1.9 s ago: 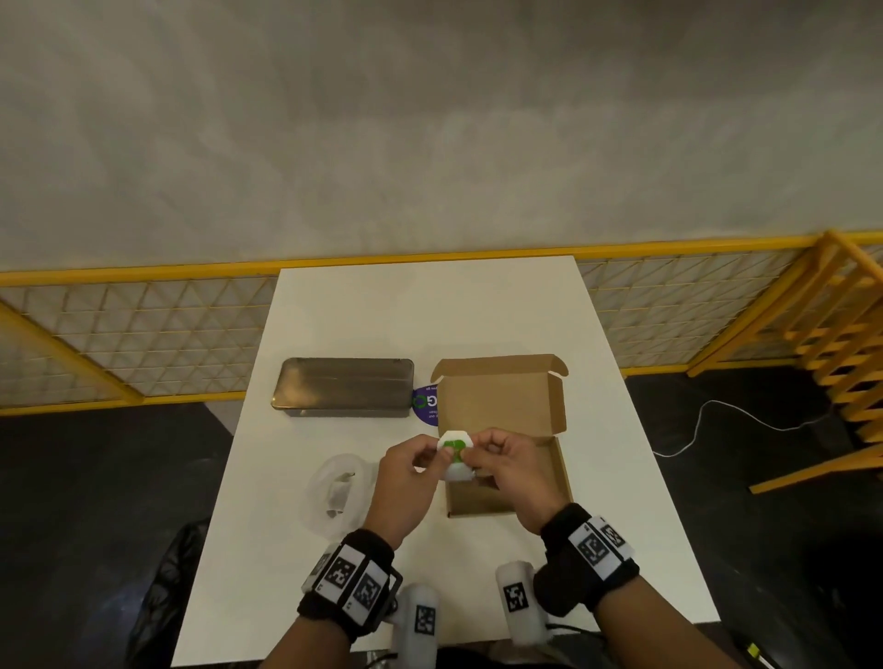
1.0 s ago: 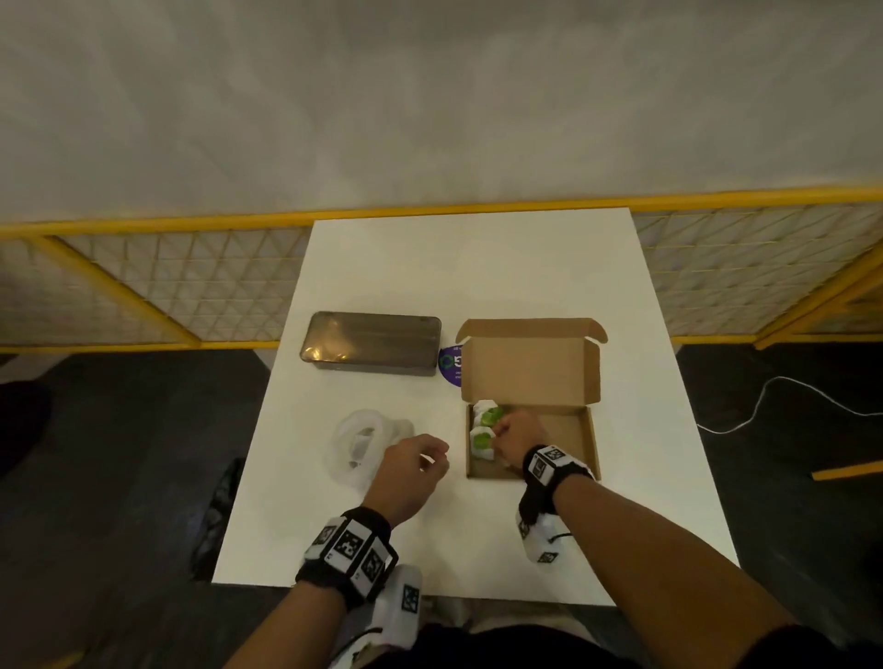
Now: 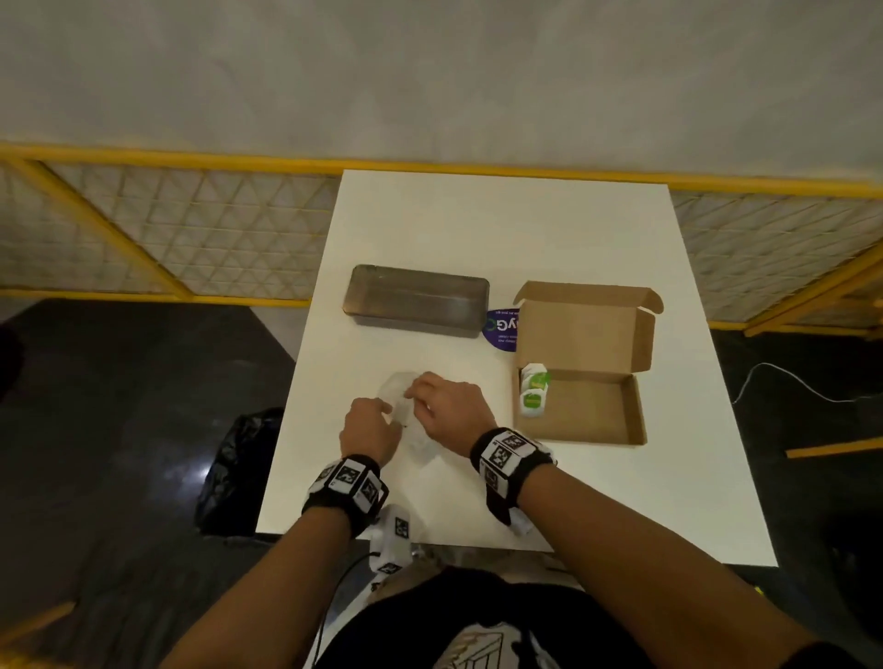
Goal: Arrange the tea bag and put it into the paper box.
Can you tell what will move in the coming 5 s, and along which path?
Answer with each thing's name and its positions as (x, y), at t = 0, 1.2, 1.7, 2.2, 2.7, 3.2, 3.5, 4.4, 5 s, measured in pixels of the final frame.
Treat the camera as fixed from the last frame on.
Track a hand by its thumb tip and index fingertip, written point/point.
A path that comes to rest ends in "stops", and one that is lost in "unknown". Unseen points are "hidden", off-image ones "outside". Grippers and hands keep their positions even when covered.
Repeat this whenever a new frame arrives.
white tea bag with green tag: hidden (431, 410) (432, 400) (459, 396) (468, 375) (509, 364) (500, 343) (541, 381) (552, 394)
translucent plastic bag: (407, 411) (428, 414) (436, 409) stops
left hand: (399, 421)/(390, 413) (444, 441)/(421, 410) (430, 395)/(430, 384) (452, 400)/(449, 393) (467, 381)/(477, 375) (512, 368)/(526, 362) (501, 349)/(500, 350) (526, 388)/(536, 391) (545, 387)/(547, 381)
right hand: (416, 402)/(406, 397) (440, 413)/(450, 416) (443, 400)/(446, 413) (471, 379)/(471, 379) (487, 402)/(480, 389) (510, 406)/(503, 396) (525, 409)/(519, 410) (537, 392)/(552, 405) (550, 394)/(557, 394)

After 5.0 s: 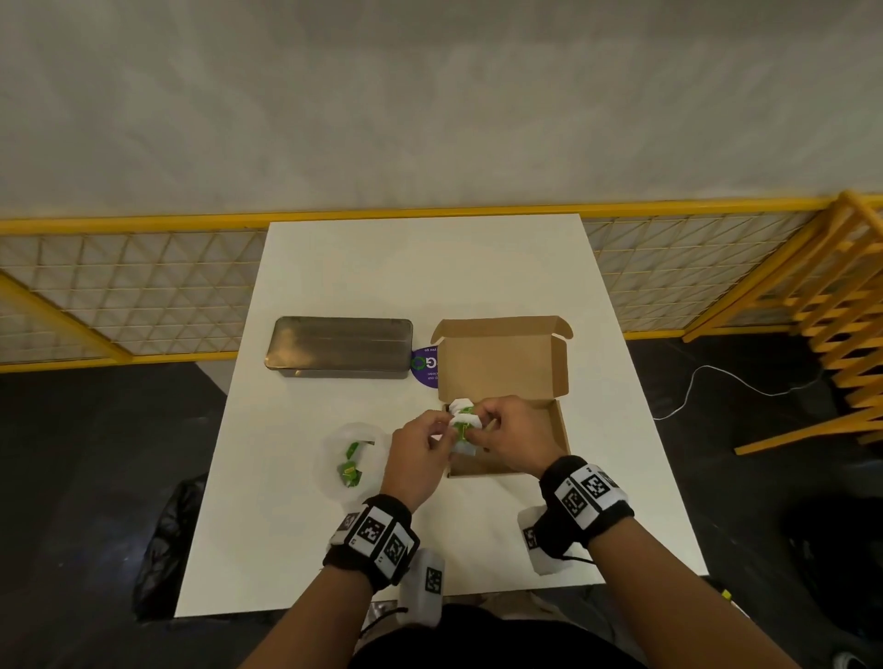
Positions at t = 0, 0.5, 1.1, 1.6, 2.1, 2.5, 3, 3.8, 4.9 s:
white tea bag with green tag: (465, 432) (492, 431) (459, 437) (456, 435) (453, 443) stops
white tea bag with green tag: hidden hidden hidden hidden hidden hidden hidden (395, 387) (419, 340)
translucent plastic bag: (355, 462) (355, 462) (366, 448) (366, 460) (363, 461) (364, 466) (363, 466) (350, 453) (334, 450)
left hand: (454, 427)/(457, 420) (434, 435)/(430, 418) (383, 447)/(384, 435) (341, 466)/(334, 460) (362, 489)/(341, 462) (372, 491)/(358, 460) (366, 496)/(353, 462) (330, 463)/(316, 445) (385, 428)/(387, 455)
right hand: (461, 432)/(467, 432) (497, 432)/(509, 434) (462, 440)/(468, 445) (457, 423)/(459, 421) (366, 468)/(370, 467) (370, 473)/(375, 465) (379, 459)/(381, 457) (396, 392)/(392, 394) (423, 346)/(418, 337)

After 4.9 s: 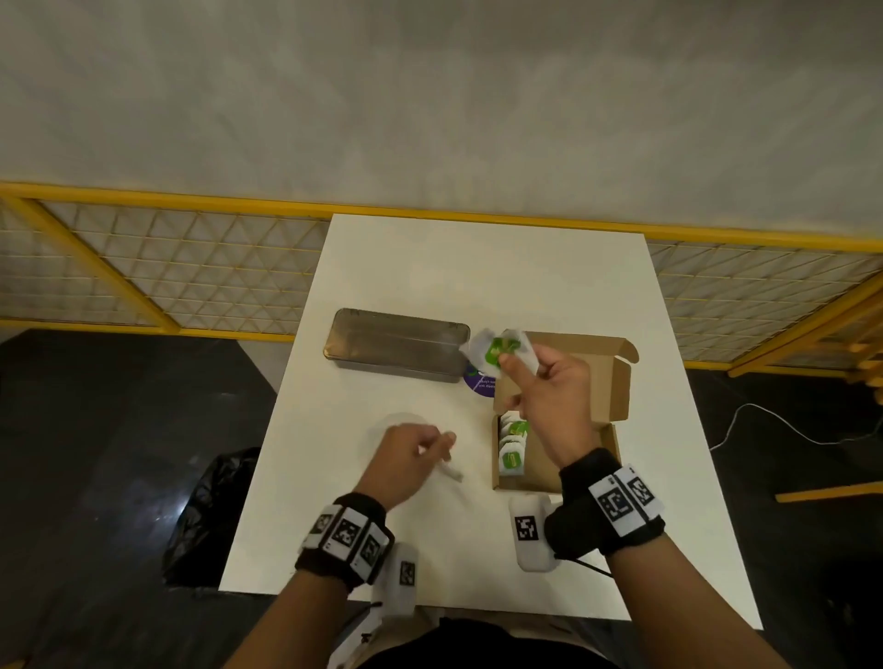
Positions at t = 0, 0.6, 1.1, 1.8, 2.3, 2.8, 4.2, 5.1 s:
white tea bag with green tag: (502, 350) (479, 472) (499, 468) (495, 466) (485, 452) (495, 458) (521, 453) (513, 465)
left hand: (451, 433)/(450, 461) (452, 464)/(445, 468) (461, 490)/(457, 474) (485, 464)/(491, 463) (476, 457)/(482, 459) (485, 460)/(491, 461) (493, 459)/(498, 455) (458, 486)/(462, 479)
right hand: (506, 357)/(502, 347) (476, 473)/(486, 492) (500, 470)/(499, 487) (506, 461)/(507, 461) (492, 488)/(491, 474) (516, 480)/(502, 442) (523, 445)/(523, 445) (518, 448)/(518, 435)

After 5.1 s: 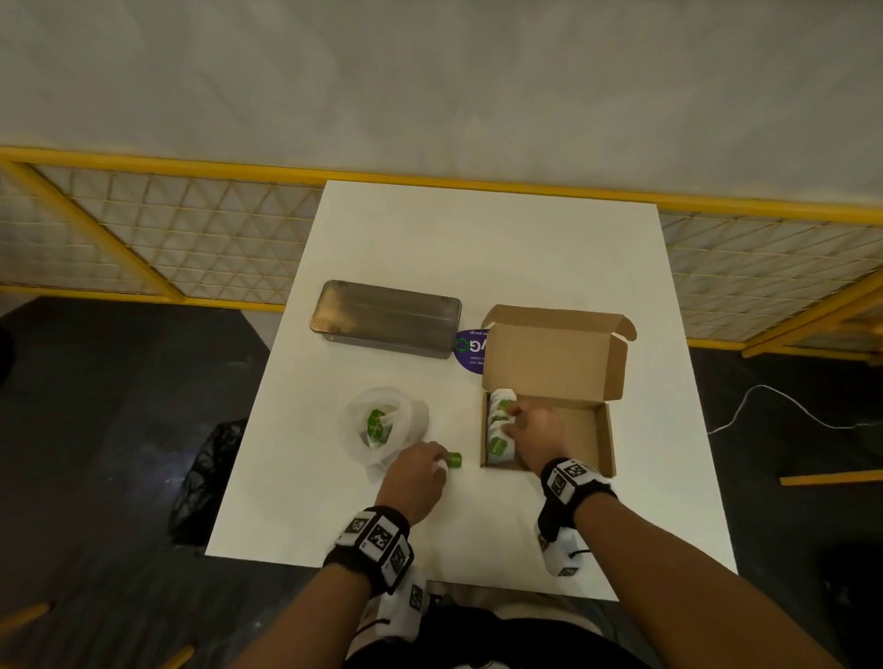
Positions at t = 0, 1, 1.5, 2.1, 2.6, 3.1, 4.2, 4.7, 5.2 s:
white tea bag with green tag: (441, 465) (454, 456) (461, 409) (440, 392) (452, 398) (454, 389) (453, 417) (470, 434) (490, 438)
left hand: (440, 463)/(445, 456) (458, 456)/(446, 455) (455, 409)/(458, 418) (431, 391)/(435, 392) (441, 394)/(451, 400) (444, 387)/(456, 391) (449, 403)/(461, 408) (468, 424)/(476, 429) (476, 435)/(480, 411)
right hand: (505, 427)/(506, 414) (492, 454)/(494, 445) (459, 452)/(455, 440) (471, 451)/(463, 449) (446, 433)/(450, 409) (456, 437)/(476, 414) (468, 432)/(461, 425) (483, 423)/(485, 423) (492, 430)/(494, 431)

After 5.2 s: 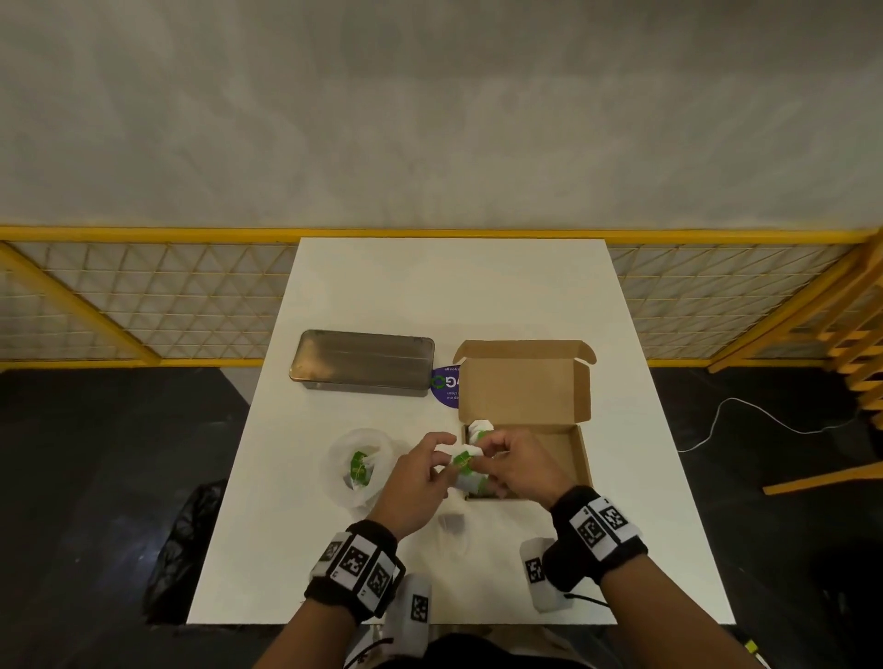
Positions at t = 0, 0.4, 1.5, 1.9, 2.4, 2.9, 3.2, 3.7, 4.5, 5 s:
white tea bag with green tag: (466, 466) (489, 469) (480, 477) (480, 477) hidden hidden hidden hidden hidden hidden
white tea bag with green tag: (454, 530) (454, 530) (450, 526) (460, 530) (453, 527) (431, 461) (410, 434) (425, 446) (427, 470) (460, 490)
left hand: (454, 465)/(456, 441) (432, 490)/(433, 462) (423, 510)/(429, 503) (420, 528)/(425, 523) (454, 508)/(460, 506) (419, 454)/(429, 461) (398, 429)/(406, 432) (413, 439)/(422, 439) (421, 456)/(423, 459) (445, 478)/(454, 485)
right hand: (468, 459)/(471, 459) (497, 465)/(508, 469) (454, 569)/(451, 526) (480, 611)/(480, 588) (452, 502)/(452, 502) (420, 507)/(420, 493) (420, 502)/(412, 506) (408, 486)/(415, 449) (449, 484)/(438, 477) (459, 479)/(453, 458)

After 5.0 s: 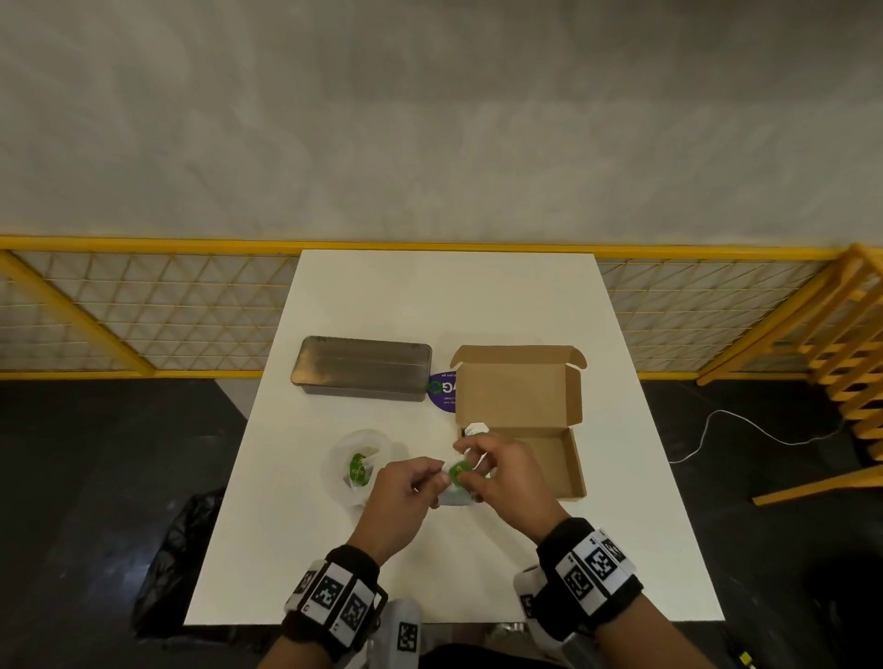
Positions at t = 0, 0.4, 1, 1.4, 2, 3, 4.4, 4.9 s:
white tea bag with green tag: (458, 481) (473, 470) (479, 479) (478, 481) stops
left hand: (443, 472)/(452, 479) (457, 462)/(471, 458) (406, 501)/(403, 484) (396, 495)/(393, 484) (393, 491)/(392, 481) (409, 483)/(408, 473) (468, 497)/(476, 465) (461, 496)/(466, 457)
right hand: (457, 473)/(451, 453) (469, 460)/(468, 458) (487, 465)/(484, 464) (476, 481)/(481, 458) (483, 479)/(491, 472) (488, 454)/(485, 450) (497, 426)/(489, 429) (483, 441)/(486, 446)

